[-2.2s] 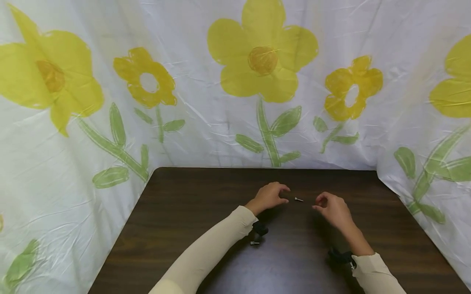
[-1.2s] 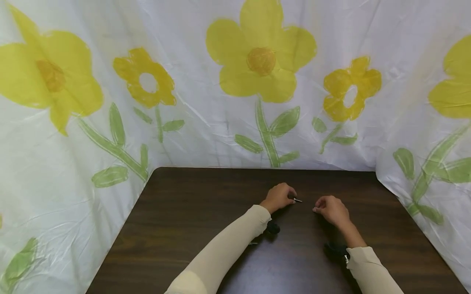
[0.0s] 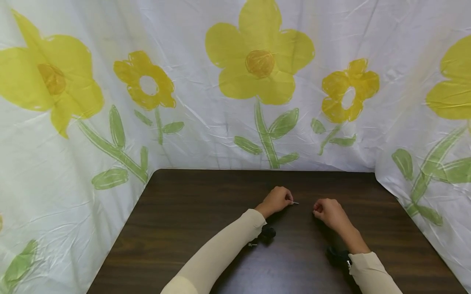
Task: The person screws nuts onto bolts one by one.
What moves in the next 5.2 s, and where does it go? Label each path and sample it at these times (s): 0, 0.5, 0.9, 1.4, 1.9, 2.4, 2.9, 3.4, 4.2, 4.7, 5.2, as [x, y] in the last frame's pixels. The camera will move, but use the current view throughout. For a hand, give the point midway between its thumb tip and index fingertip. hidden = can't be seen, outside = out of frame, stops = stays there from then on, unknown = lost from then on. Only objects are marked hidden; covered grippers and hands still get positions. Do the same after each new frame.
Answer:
silver bolt: [294, 203] [293, 203] [288, 199] [277, 195] [273, 197] [267, 195] [263, 192] [261, 191] [260, 192] stops
small silver nut: hidden [310, 205] [301, 201] [289, 197] [277, 198] [271, 195] [268, 192] [267, 191] [266, 193] stops
left hand: [291, 203] [289, 203] [283, 199] [273, 195] [267, 197] [261, 196] [256, 192] [255, 192] [254, 194] [254, 196] [256, 198]
right hand: [311, 213] [307, 207] [298, 202] [286, 199] [274, 199] [268, 198] [266, 194] [266, 194] [264, 194] stops

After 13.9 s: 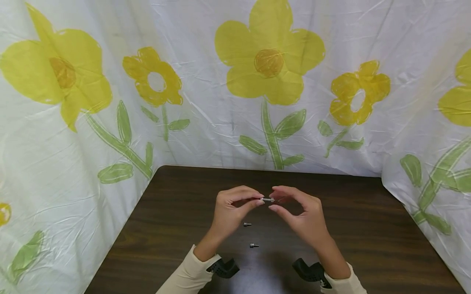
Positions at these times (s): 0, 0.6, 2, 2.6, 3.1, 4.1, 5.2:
right hand: [269, 200] [269, 202] [269, 204] [272, 206] [269, 201] [271, 206] [275, 209]

